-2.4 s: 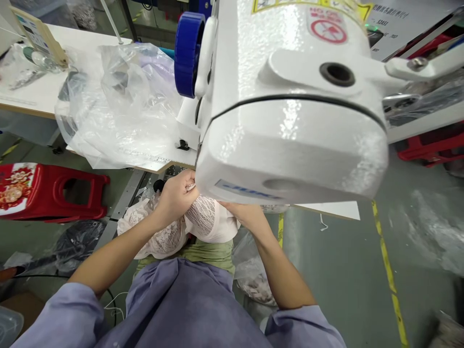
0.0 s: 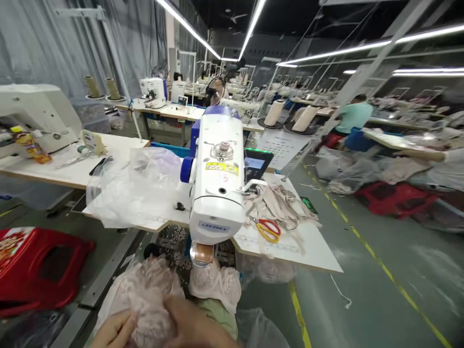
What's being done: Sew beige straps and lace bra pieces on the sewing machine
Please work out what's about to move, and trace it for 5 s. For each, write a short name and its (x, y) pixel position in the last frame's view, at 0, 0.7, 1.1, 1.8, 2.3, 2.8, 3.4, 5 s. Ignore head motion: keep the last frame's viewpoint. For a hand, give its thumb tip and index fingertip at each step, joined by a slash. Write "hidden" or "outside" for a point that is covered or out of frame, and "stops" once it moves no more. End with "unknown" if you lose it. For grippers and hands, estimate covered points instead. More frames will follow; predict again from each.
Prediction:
beige lace bra: (149, 304) (214, 303) (210, 321) (207, 271) (202, 273) (212, 280) (218, 299) (204, 260)
left hand: (136, 309)/(122, 331) (204, 309)/(193, 307) (212, 302)/(195, 311) (197, 244)/(193, 249) (193, 243)/(191, 246) (191, 245)/(190, 248) outside/(240, 334) (196, 231)/(185, 236)

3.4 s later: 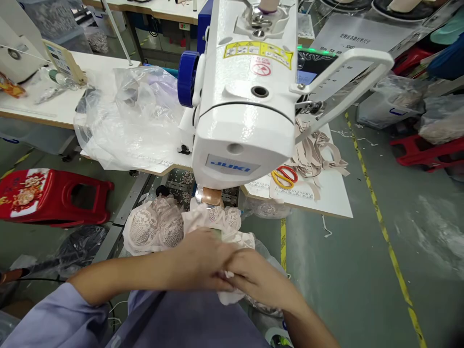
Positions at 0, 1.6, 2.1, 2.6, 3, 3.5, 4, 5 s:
beige lace bra: (221, 237) (203, 133) (240, 144) (233, 189) (238, 209) (222, 157) (207, 132) (220, 214)
left hand: (234, 283)/(240, 261) (199, 174)/(186, 178) (198, 172)/(184, 178) (191, 179)/(190, 177) (225, 246)/(239, 230) (201, 189)/(198, 193) (196, 180)/(198, 183) (195, 223)/(202, 207)
right hand: (225, 267)/(224, 280) (220, 191)/(217, 185) (224, 192)/(223, 191) (236, 209)/(230, 202) (239, 222)/(238, 224) (217, 197)/(227, 212) (214, 194)/(216, 200) (234, 211)/(231, 216)

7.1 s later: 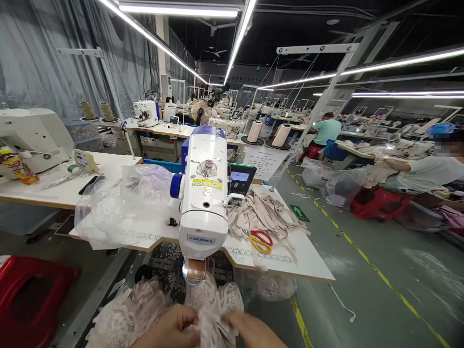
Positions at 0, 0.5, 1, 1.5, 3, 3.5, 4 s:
beige lace bra: (210, 327) (201, 306) (200, 283) (198, 287) (208, 309) (202, 302) (199, 276)
left hand: (202, 340)/(193, 340) (198, 287)/(184, 298) (189, 258)/(188, 261) (187, 258)/(185, 261) (206, 342)/(190, 343) (197, 292)/(185, 296) (190, 258)/(187, 257)

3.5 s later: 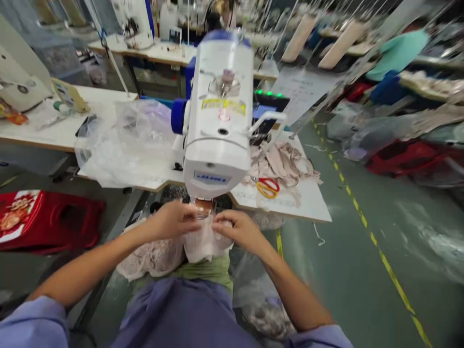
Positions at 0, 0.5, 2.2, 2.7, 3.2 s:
beige lace bra: (205, 238) (204, 223) (205, 220) (209, 226) (212, 249)
left hand: (200, 229)/(190, 231) (193, 202)/(191, 201) (195, 198)/(188, 196) (189, 205)/(182, 208) (210, 250)/(202, 248)
right hand: (212, 229)/(212, 231) (209, 210)/(211, 212) (222, 208)/(222, 196) (244, 221)/(235, 217) (209, 243)/(202, 251)

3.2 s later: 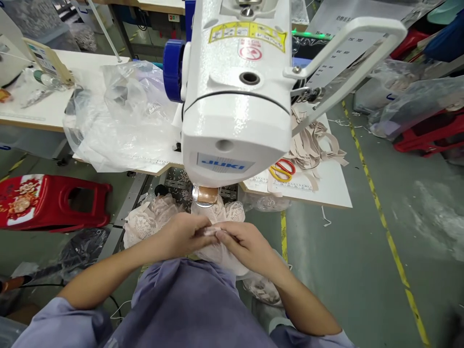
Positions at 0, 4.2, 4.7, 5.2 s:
beige lace bra: (218, 237) (221, 213) stops
beige lace bra: (150, 222) (150, 222) (150, 222) (210, 249)

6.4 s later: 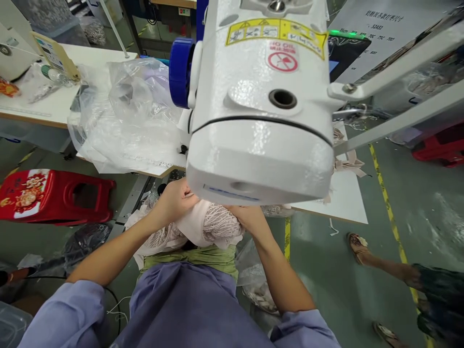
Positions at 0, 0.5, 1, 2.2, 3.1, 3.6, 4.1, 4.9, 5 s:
beige lace bra: (210, 222) (209, 223) (220, 222) (211, 220) (212, 219) (212, 218) (213, 217) (221, 248) (219, 250)
left hand: (196, 195)/(195, 197) (191, 193)/(189, 197) (189, 196)/(189, 194) (199, 195)/(194, 196) (205, 187)/(186, 191) (196, 185)/(186, 189) (199, 187)/(189, 191) (215, 266)/(212, 246) (209, 246)/(202, 245)
right hand: (221, 202)/(220, 198) (222, 243)/(213, 233) (242, 242)/(232, 239) (220, 207)/(218, 206) (222, 200)/(219, 197) (225, 202)/(225, 189) (231, 215)/(227, 206) (206, 267)/(211, 273) (213, 251)/(213, 255)

